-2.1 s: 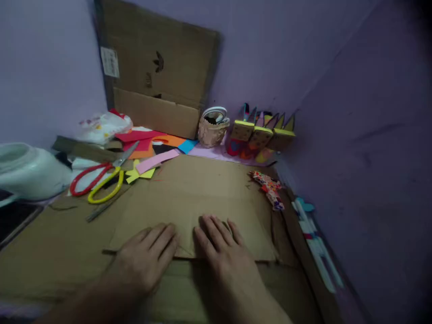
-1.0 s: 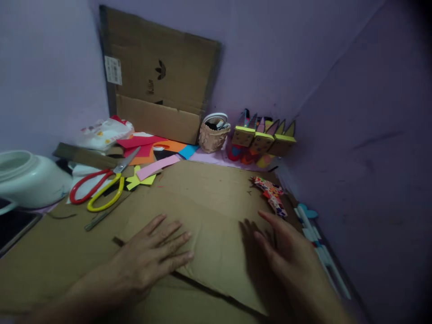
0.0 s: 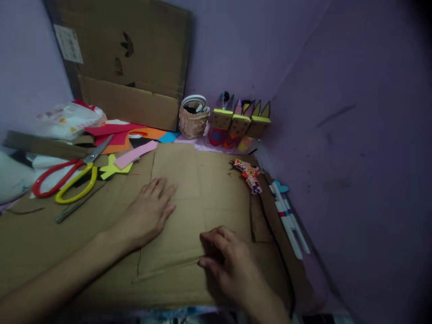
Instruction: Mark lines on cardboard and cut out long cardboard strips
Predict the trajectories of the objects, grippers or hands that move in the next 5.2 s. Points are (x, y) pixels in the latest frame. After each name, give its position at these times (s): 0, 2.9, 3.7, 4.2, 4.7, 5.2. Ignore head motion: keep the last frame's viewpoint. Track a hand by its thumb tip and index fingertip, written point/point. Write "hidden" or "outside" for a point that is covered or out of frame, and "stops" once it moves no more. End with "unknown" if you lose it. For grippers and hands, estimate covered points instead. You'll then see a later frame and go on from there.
flat rectangular cardboard piece: (175, 205) (175, 192) stops
black pen: hidden hidden hidden hidden (205, 97) (225, 77)
left hand: (174, 205)/(176, 188) (134, 182)/(135, 182) unknown
right hand: (205, 262)/(202, 241) (292, 167)/(283, 167) (200, 114)/(201, 107) (198, 112)/(197, 105) (206, 94)/(208, 88) (223, 82)/(221, 84)

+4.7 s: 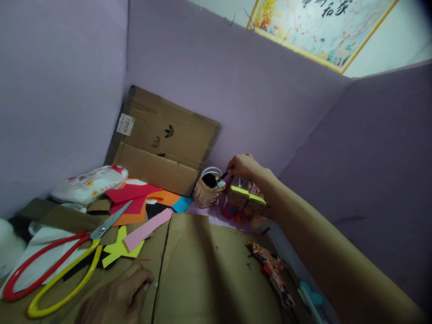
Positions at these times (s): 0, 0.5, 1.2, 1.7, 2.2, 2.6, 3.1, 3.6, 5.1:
black pen: (225, 175) (257, 179) outside outside outside outside outside outside outside
left hand: (145, 284)/(151, 288) (151, 274)/(153, 267) (207, 318)/(201, 310) outside outside outside outside outside outside
right hand: (227, 173)/(228, 168) (256, 184)/(252, 182) outside outside outside outside outside outside outside

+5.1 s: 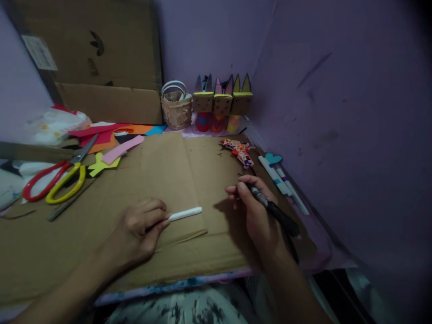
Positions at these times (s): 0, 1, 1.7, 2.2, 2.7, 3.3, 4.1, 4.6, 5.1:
black pen: (269, 206) (227, 226) (259, 212) (225, 237) (208, 241) (209, 242) (221, 229) (212, 231) (211, 233)
white marker with red band: (178, 216) (182, 213) (180, 215) (179, 216) (177, 217) (177, 217) (142, 225) (147, 229) (148, 229)
left hand: (165, 219)/(170, 224) (171, 215)/(175, 220) (168, 215)/(173, 221) (165, 217)/(168, 227) (164, 218)/(164, 230) (165, 216)/(166, 228) (117, 235)/(129, 226) (125, 233)/(138, 230) (122, 236)/(137, 233)
right hand: (236, 182)/(237, 181) (209, 209)/(209, 206) (228, 191)/(228, 209) (190, 229)/(190, 228) (180, 229)/(181, 231) (181, 231)/(183, 235) (197, 209)/(194, 202) (187, 219)/(182, 212) (186, 219)/(182, 213)

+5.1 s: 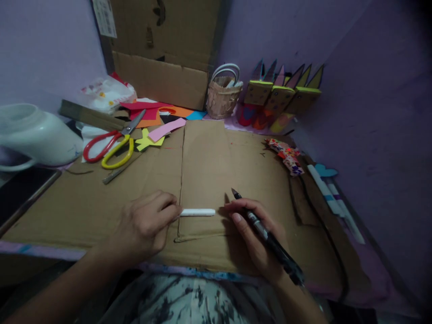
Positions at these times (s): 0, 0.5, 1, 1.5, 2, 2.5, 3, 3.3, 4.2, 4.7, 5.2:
black pen: (266, 235) (267, 235) (319, 241) (301, 235) (282, 230) (276, 231) (275, 230) (276, 231) (275, 232) (275, 231) (285, 228)
white marker with red band: (191, 212) (192, 212) (190, 211) (226, 208) (229, 209) (226, 209) stops
left hand: (168, 213)/(181, 214) (172, 211)/(181, 216) (173, 213)/(183, 211) (216, 208)/(221, 212) (211, 208)/(218, 212) (214, 206)/(217, 211) (213, 208)/(217, 211) (213, 206)/(217, 212) (214, 209)/(217, 210) stops
right hand: (234, 213)/(232, 206) (235, 213)/(232, 205) (280, 207)/(288, 201) (268, 209)/(269, 200) (255, 211)/(254, 201) (250, 209)/(249, 207) (249, 209)/(249, 209) (250, 209)/(250, 209) (250, 212)/(249, 211) (251, 211)/(249, 211) (262, 205)/(262, 199)

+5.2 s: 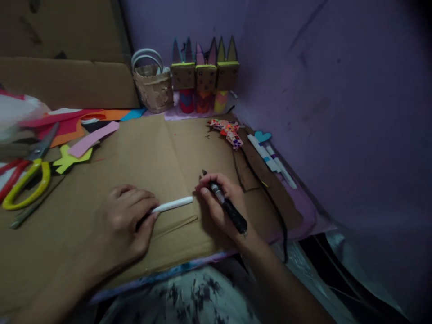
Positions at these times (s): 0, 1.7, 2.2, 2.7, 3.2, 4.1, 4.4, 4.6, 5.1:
black pen: (225, 203) (217, 209) (216, 213) (223, 209) stops
white marker with red band: (169, 206) hidden (180, 203) (169, 205) (171, 206) (168, 206) (166, 208) stops
right hand: (202, 190)/(201, 184) (204, 191)/(203, 180) (203, 196)/(199, 185) (208, 189)/(209, 180) (207, 189)/(207, 182) (203, 190)/(207, 184) stops

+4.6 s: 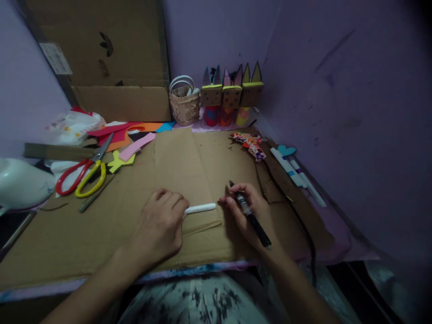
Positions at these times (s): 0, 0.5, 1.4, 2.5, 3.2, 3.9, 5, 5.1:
black pen: (250, 215) (250, 215) (251, 217) (206, 228) (205, 226) (218, 213) (215, 216) (215, 216)
white marker with red band: (194, 209) (192, 208) (165, 219) (165, 219) (166, 219) stops
left hand: (181, 212)/(189, 210) (174, 211)/(184, 209) (148, 221)/(157, 221) (151, 221)/(158, 221) (152, 223)/(160, 220) (151, 223)/(160, 221) (149, 224)/(158, 223) (147, 225)/(158, 224)
right hand: (227, 196)/(231, 192) (227, 198)/(231, 193) (225, 198)/(231, 194) (194, 213)/(187, 212) (191, 211)/(187, 211) (193, 200)/(199, 194) (192, 208)/(196, 198) (192, 207)/(196, 197)

